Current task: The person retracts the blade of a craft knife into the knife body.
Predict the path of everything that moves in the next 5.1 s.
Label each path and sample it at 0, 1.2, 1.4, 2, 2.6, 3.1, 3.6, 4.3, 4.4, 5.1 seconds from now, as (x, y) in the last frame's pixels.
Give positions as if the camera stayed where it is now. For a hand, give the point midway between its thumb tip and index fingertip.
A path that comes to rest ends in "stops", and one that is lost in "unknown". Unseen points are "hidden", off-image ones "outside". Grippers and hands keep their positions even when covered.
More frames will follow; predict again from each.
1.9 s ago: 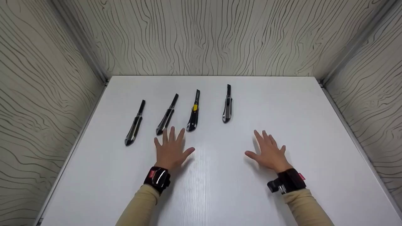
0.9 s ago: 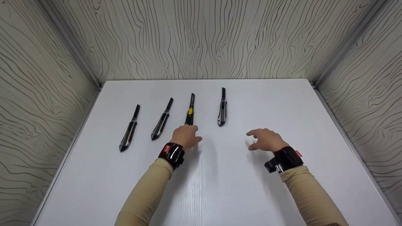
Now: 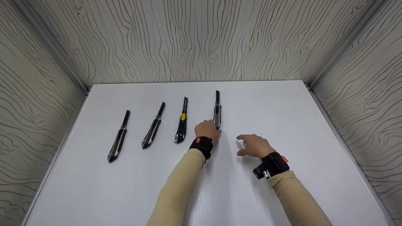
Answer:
silver and black craft knife: (217, 114) (216, 114) (216, 113) (215, 114) (217, 130) (218, 137) (220, 139) (222, 139) stops
left hand: (221, 136) (218, 132) (217, 132) (214, 134) (216, 151) (219, 157) (221, 161) (221, 160) (223, 162) (226, 165)
right hand: (242, 151) (242, 148) (240, 149) (239, 149) (232, 140) (226, 137) stops

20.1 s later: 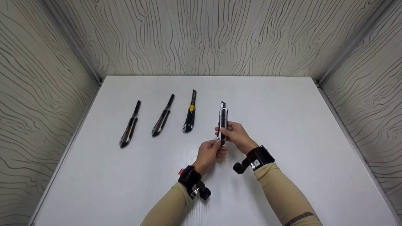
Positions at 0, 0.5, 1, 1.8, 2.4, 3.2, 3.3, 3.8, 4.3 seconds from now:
silver and black craft knife: (223, 124) (222, 124) (222, 123) (225, 125) (234, 124) (246, 122) (248, 122) (256, 122) (264, 122)
left hand: (227, 147) (226, 147) (226, 146) (230, 148) (239, 147) (249, 146) (248, 147) (240, 144) (237, 143)
right hand: (224, 132) (224, 133) (224, 133) (228, 135) (237, 135) (250, 132) (252, 133) (260, 131) (269, 130)

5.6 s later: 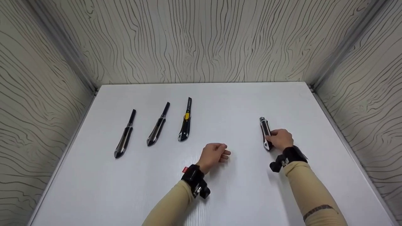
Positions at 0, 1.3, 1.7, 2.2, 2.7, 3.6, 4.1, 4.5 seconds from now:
black craft knife with yellow slider: (187, 121) (187, 121) (187, 121) (186, 121) (186, 120) (189, 117) (194, 116) (207, 122)
left hand: (231, 152) (193, 137) (184, 135) (190, 139) (190, 139) (192, 136) (198, 135) (210, 142)
right hand: (273, 140) (226, 135) (219, 138) (216, 139) (217, 139) (218, 140) (219, 137) (220, 133)

